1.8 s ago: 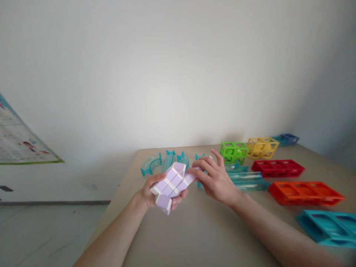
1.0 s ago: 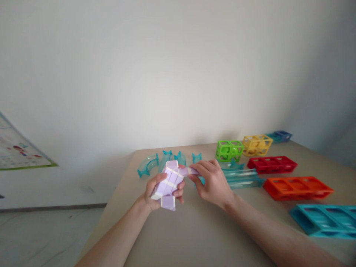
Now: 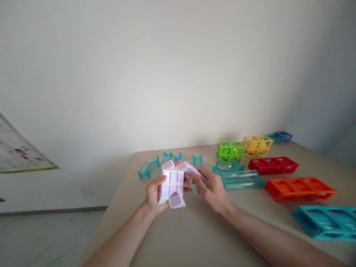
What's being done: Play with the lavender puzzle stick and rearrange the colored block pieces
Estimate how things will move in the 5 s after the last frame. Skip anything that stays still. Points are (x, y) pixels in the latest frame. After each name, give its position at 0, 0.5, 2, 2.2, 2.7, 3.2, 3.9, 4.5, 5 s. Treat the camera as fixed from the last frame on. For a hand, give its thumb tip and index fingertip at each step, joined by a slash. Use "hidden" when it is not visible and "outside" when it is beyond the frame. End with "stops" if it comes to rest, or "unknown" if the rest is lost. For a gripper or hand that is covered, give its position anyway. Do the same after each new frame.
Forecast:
lavender snake puzzle: (173, 184) (176, 189) (181, 191) (184, 196) (183, 197) (179, 206) (176, 211) (180, 207) (178, 195)
left hand: (168, 174)/(181, 164) (179, 173)/(178, 174) (180, 174)/(179, 168) (183, 178)/(185, 169) (180, 175)/(181, 171) (180, 180)/(183, 178) (181, 179)/(185, 183) (179, 176)/(182, 172) (179, 181)/(178, 163)
right hand: (194, 174)/(189, 174) (190, 176)/(184, 179) (187, 185)/(186, 174) (187, 184)/(186, 179) (186, 184)/(183, 176) (188, 186)/(185, 189) (191, 180)/(195, 203) (190, 181)/(191, 196) (185, 187)/(180, 178)

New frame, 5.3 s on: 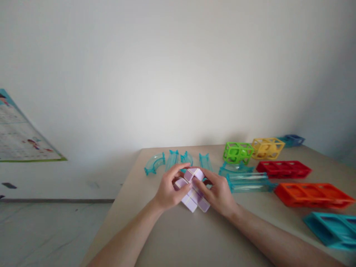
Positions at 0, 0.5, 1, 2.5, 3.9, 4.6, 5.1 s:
lavender snake puzzle: (192, 191) (190, 193) (189, 194) (185, 201) (187, 195) (184, 203) (180, 206)
left hand: (193, 184)/(190, 165) (190, 176)/(191, 169) (189, 177)/(190, 171) (190, 175)/(192, 174) (189, 185)/(191, 177) (191, 183)/(193, 180) (187, 179)/(191, 184)
right hand: (195, 178)/(191, 171) (195, 179)/(192, 176) (196, 184)/(188, 169) (193, 187)/(197, 184) (201, 183)/(194, 177) (199, 186)/(194, 179) (202, 188)/(195, 181)

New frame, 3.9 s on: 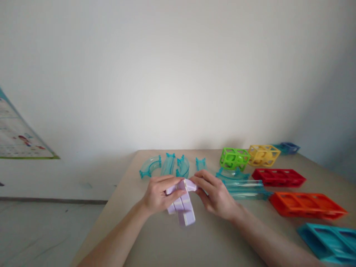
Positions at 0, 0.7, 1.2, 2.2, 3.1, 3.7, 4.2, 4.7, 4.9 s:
lavender snake puzzle: (182, 202) (179, 211) (174, 215) (168, 209) (181, 217) (180, 215) (179, 215) (183, 198) (187, 186)
left hand: (184, 191)/(187, 183) (187, 189)/(188, 186) (182, 185)/(186, 190) (179, 176)/(184, 184) (183, 184)/(189, 183) (183, 182)/(185, 185) (183, 182)/(184, 185) (183, 182)/(180, 169) (181, 178)/(178, 168)
right hand: (197, 189)/(189, 183) (194, 192)/(189, 185) (197, 195)/(191, 187) (192, 189)/(189, 180) (188, 196)/(191, 200) (193, 188)/(188, 183) (189, 187)/(187, 187) (189, 185)/(185, 183) (197, 178)/(193, 177)

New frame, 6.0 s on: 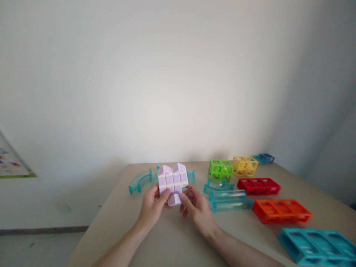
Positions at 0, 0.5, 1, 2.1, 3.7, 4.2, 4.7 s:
lavender snake puzzle: (173, 182) (181, 217) (185, 240) stops
curved clear teal track piece: (140, 180) (140, 180) (140, 180) (140, 180) (148, 187) stops
straight clear teal track piece: (191, 178) (191, 178) (191, 178) (191, 178) (191, 178) (186, 184) (181, 189)
left hand: (171, 189)/(171, 186) (178, 203)/(180, 196) (183, 214)/(183, 214) (149, 187)/(153, 197) (148, 180)/(149, 180) (147, 181)/(148, 185) (153, 180)/(150, 187)
right hand: (181, 194)/(181, 187) (187, 190)/(186, 182) (186, 195)/(186, 202) (190, 200)/(180, 193) (163, 176)/(172, 174) unknown

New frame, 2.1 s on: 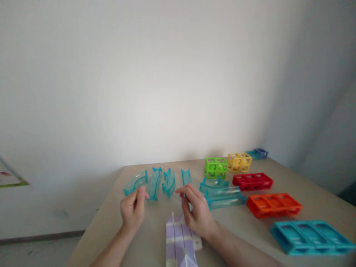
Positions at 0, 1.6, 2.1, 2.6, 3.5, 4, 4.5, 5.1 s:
curved clear teal track piece: (136, 182) (144, 190) stops
curved clear teal track piece: (169, 182) (165, 186) (166, 185) (167, 185) (165, 186) (163, 185) (169, 179) (176, 172)
straight clear teal track piece: (186, 178) (186, 178) (182, 184) (178, 190) (174, 191) (173, 193) (180, 189) (188, 185)
left hand: (144, 190)/(149, 200) (144, 183)/(146, 182) (144, 184)/(145, 187) (149, 183)/(147, 190) (149, 180)/(151, 182) (153, 180)/(153, 184) (148, 179)/(151, 178) (143, 177)/(140, 174)
right hand: (185, 201)/(175, 195) (160, 177)/(168, 175) unknown

